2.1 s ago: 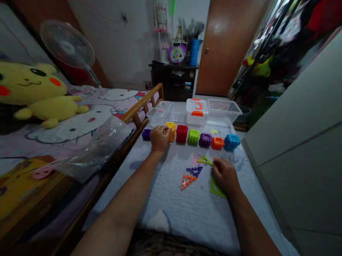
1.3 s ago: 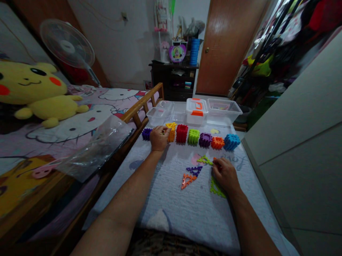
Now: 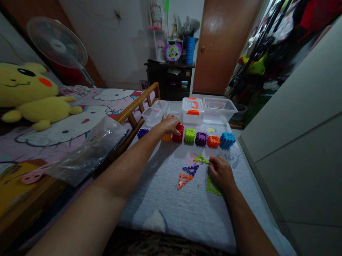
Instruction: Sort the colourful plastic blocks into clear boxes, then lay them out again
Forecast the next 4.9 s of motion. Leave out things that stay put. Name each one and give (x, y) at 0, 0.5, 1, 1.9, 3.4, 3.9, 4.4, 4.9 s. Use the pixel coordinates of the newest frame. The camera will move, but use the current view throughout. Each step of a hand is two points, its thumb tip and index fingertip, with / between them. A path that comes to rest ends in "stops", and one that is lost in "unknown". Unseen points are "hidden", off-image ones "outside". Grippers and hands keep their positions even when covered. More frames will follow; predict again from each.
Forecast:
lime green plastic triangle piece: (212, 186) (212, 186) (212, 186) (212, 186) (202, 176) (202, 160) stops
orange plastic triangle piece: (184, 181) (184, 181) (189, 178) (176, 171) stops
purple plastic triangle piece: (191, 170) (191, 170) (194, 170) (176, 159) stops
left hand: (179, 135)/(179, 128) (180, 134)/(181, 122) (190, 182)/(196, 169) (176, 162)/(178, 159) (172, 162)/(175, 160) stops
right hand: (211, 165)/(209, 165) (212, 163)/(209, 163) (214, 163)/(211, 161) (206, 164)/(205, 164) (207, 182)/(205, 176) (205, 165)/(204, 163) (204, 166)/(206, 165) (205, 166)/(205, 167)

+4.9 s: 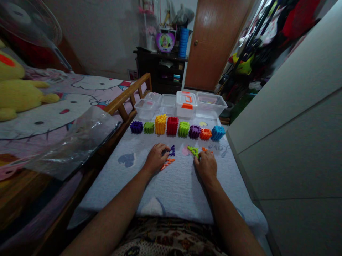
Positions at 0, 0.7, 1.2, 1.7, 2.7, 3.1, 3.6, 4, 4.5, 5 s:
lime green plastic triangle piece: (194, 151) (194, 139) (186, 124) (184, 123) hidden hidden hidden hidden hidden hidden
lime green plastic triangle piece: (195, 151) (195, 139) (187, 124) (185, 123) hidden hidden hidden hidden hidden hidden
orange plastic triangle piece: (168, 162) (168, 162) (168, 162) (168, 162) (166, 165) (185, 150) stops
orange plastic triangle piece: (206, 150) (206, 150) (206, 150) (206, 150) (206, 150) (206, 150) (206, 152) (191, 155) (181, 162) (181, 166)
left hand: (167, 153)/(170, 152) (167, 153)/(170, 152) (167, 153)/(170, 152) (167, 153)/(170, 152) (159, 148)/(163, 146) (162, 150)/(165, 148) stops
right hand: (197, 156)/(198, 158) (197, 144)/(198, 145) (189, 128)/(191, 128) (186, 127)/(190, 128) (169, 166)/(171, 166) (186, 154)/(189, 153) (207, 156)/(209, 152) (195, 159)/(192, 157) (186, 160)/(186, 156) (184, 169)/(181, 172)

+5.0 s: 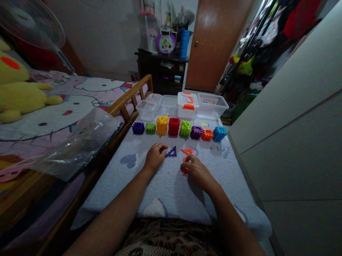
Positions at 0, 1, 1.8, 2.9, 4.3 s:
orange plastic triangle piece: (188, 151) (187, 151) (196, 146) (200, 150) (209, 131)
orange plastic triangle piece: (184, 167) (189, 150) (197, 145) (201, 150) (210, 130)
right hand: (186, 169)/(183, 173) (189, 153)/(189, 146) (196, 150)/(197, 144) (202, 155)/(204, 156) (210, 135)/(212, 137)

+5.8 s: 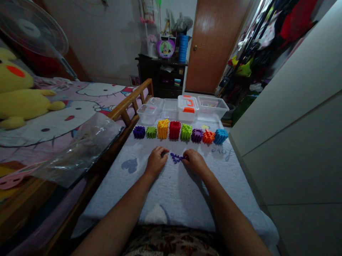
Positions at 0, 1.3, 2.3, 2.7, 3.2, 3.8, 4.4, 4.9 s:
purple plastic triangle piece: (176, 158) (199, 131) (198, 131) (198, 131) (198, 131) (198, 131) hidden hidden
left hand: (166, 155)/(169, 153) (166, 155)/(169, 154) (166, 155)/(169, 154) (165, 156)/(169, 154) (165, 156)/(169, 154) (165, 156)/(169, 154) (155, 136)/(158, 134) (146, 116)/(151, 112)
right hand: (184, 160)/(183, 159) (204, 136)/(204, 136) (202, 156)/(200, 156) stops

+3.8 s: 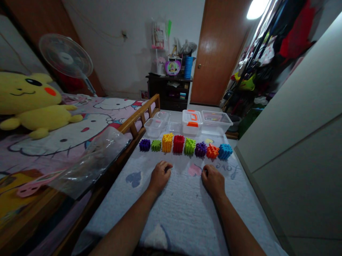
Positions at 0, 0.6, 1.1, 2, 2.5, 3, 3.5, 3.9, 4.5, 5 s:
small clear plastic box: (153, 127) (153, 127) (155, 126) (155, 126) (144, 119) (149, 177) (169, 174) stops
left hand: (168, 170)/(172, 169) (159, 150)/(162, 148) (152, 130)/(157, 126) (151, 130)/(155, 130) (142, 124)/(144, 125) (139, 187)/(142, 189) (164, 183)/(165, 185) (166, 180)/(168, 170) (143, 152)/(150, 139) (143, 152)/(148, 145)
right hand: (205, 171)/(204, 172) (205, 170)/(204, 172) (204, 171)/(204, 173) (158, 167)/(156, 163) (158, 168)/(156, 165) (166, 168)/(163, 166) (184, 172)/(179, 169) (184, 176)/(181, 162) (182, 175)/(179, 169) (183, 174)/(179, 168)

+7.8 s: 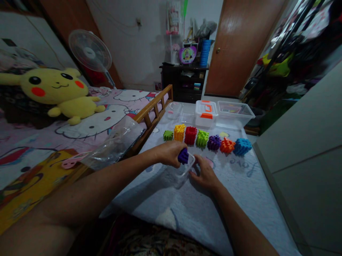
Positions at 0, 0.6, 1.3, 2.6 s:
stack of dark purple plastic blocks: (183, 156) (184, 166) (182, 170) (180, 172)
left hand: (178, 165)/(185, 156) (180, 174)/(182, 165) (183, 180)/(181, 168) (172, 180)/(178, 171)
right hand: (191, 173)/(190, 158) (187, 175)/(189, 169) (186, 177)/(189, 173) (185, 178)/(187, 173)

